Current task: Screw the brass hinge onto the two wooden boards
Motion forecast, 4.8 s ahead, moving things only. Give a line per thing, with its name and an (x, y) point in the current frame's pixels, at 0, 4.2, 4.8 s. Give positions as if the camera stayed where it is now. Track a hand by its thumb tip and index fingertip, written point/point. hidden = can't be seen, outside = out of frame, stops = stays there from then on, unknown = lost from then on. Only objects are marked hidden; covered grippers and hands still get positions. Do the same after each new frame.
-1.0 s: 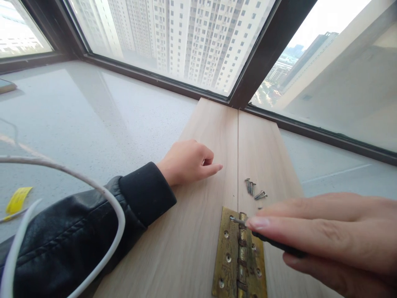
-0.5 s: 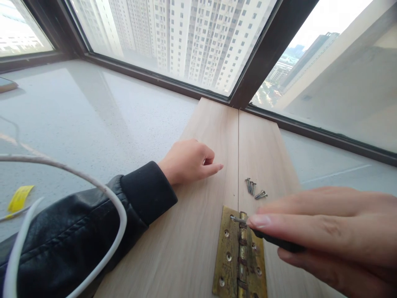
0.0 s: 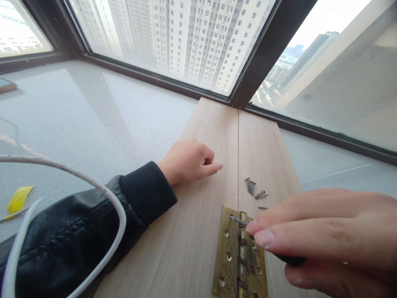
stubby black-handled screwdriver: hidden (257, 205) (237, 180)
left hand: (220, 166)/(200, 170) (235, 213)/(212, 188) (251, 197)/(232, 191)

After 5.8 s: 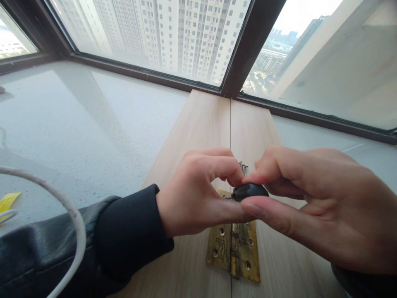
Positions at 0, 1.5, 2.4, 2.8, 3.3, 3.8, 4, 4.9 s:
stubby black-handled screwdriver: (246, 194) (254, 206) (256, 201) (266, 215) (256, 204) (257, 212) (248, 193) (248, 196)
left hand: (279, 220)/(239, 198) (269, 243)/(255, 214) (263, 218)/(259, 208) (264, 240)/(263, 236) (262, 228)/(262, 225) (263, 236)/(250, 233) (260, 216)/(248, 204) (261, 209)/(238, 199)
right hand: (237, 201)/(250, 193) (262, 220)/(250, 207) (255, 218)/(257, 191) (281, 232)/(257, 204) (261, 214)/(242, 201) (259, 228)/(250, 201) (246, 200)/(243, 190) (238, 204)/(252, 187)

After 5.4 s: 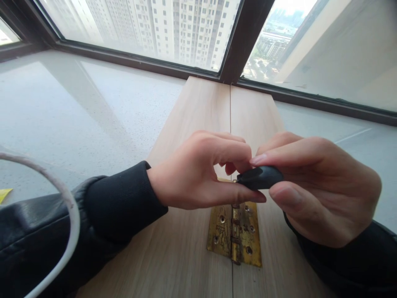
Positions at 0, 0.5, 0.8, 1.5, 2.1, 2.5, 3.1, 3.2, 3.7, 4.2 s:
stubby black-handled screwdriver: (257, 178) (270, 184) (266, 180) (266, 192) (265, 190) (267, 185) (265, 186) (264, 190) (261, 190) (264, 186)
left hand: (267, 197)/(238, 191) (270, 199)/(244, 190) (263, 197)/(239, 189) (279, 223)/(252, 199) (270, 224)/(259, 210) (271, 216)/(242, 195) (269, 218)/(240, 194) (268, 218)/(246, 198) (270, 236)/(254, 219) (264, 200)/(233, 185)
right hand: (256, 186)/(260, 169) (257, 189)/(272, 178) (253, 183)/(271, 179) (275, 204)/(255, 184) (248, 197)/(261, 188) (255, 186)/(265, 176) unknown

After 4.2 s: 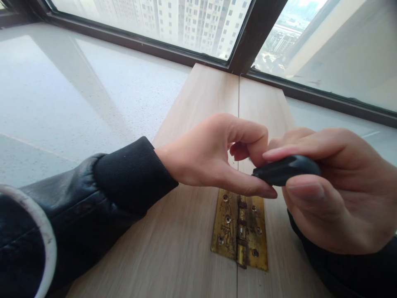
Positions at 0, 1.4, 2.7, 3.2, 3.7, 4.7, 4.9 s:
stubby black-handled screwdriver: (280, 172) (274, 174) (274, 179) (276, 179) (260, 165) (225, 115) (224, 113)
small silver screw: hidden hidden hidden hidden (273, 176) (241, 205) (233, 201)
left hand: (275, 187)/(244, 170) (280, 222)/(259, 183) (268, 212)/(259, 201) (270, 206)/(263, 200) (266, 198)/(258, 178) (246, 131)/(219, 129) (247, 128)/(220, 129)
right hand: (280, 179)/(274, 157) (283, 181)/(264, 149) (275, 183)/(273, 163) (294, 184)/(275, 167) (306, 135)/(289, 146) (254, 197)/(252, 206) (251, 199)/(244, 208)

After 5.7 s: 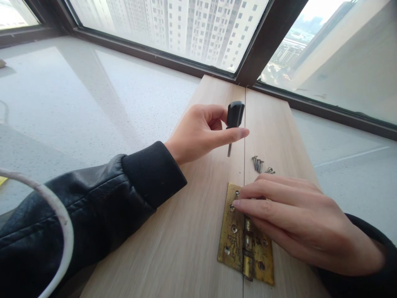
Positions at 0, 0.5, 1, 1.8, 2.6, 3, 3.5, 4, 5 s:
right hand: (253, 205)/(237, 213) (249, 209)/(229, 212) (239, 209)/(236, 212) (238, 206)/(233, 204) (246, 207)/(238, 215) (236, 212)/(240, 209) (237, 210)/(233, 201) (242, 206)/(233, 210) (239, 206)/(238, 209)

